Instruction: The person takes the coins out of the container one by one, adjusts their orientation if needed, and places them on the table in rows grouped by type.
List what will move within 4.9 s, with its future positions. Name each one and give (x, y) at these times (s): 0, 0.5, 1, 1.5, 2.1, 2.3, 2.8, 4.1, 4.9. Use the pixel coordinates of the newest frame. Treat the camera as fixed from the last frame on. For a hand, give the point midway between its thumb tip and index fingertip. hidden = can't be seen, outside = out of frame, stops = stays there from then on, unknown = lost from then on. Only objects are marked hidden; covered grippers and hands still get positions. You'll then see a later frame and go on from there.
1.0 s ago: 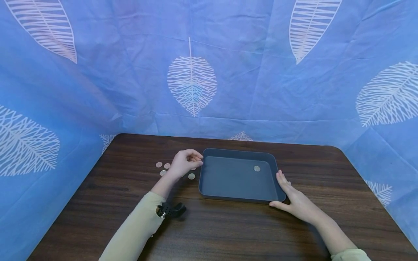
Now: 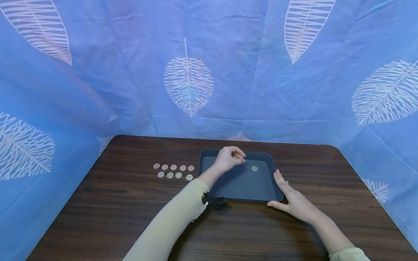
silver coin: (255, 168) (255, 168) (255, 168) (256, 170) (255, 169) (254, 168) (237, 163) (159, 166) (152, 173)
left hand: (249, 159) (260, 163) (261, 165) (261, 169) (261, 169) (260, 167) (243, 161) (164, 163) (155, 171)

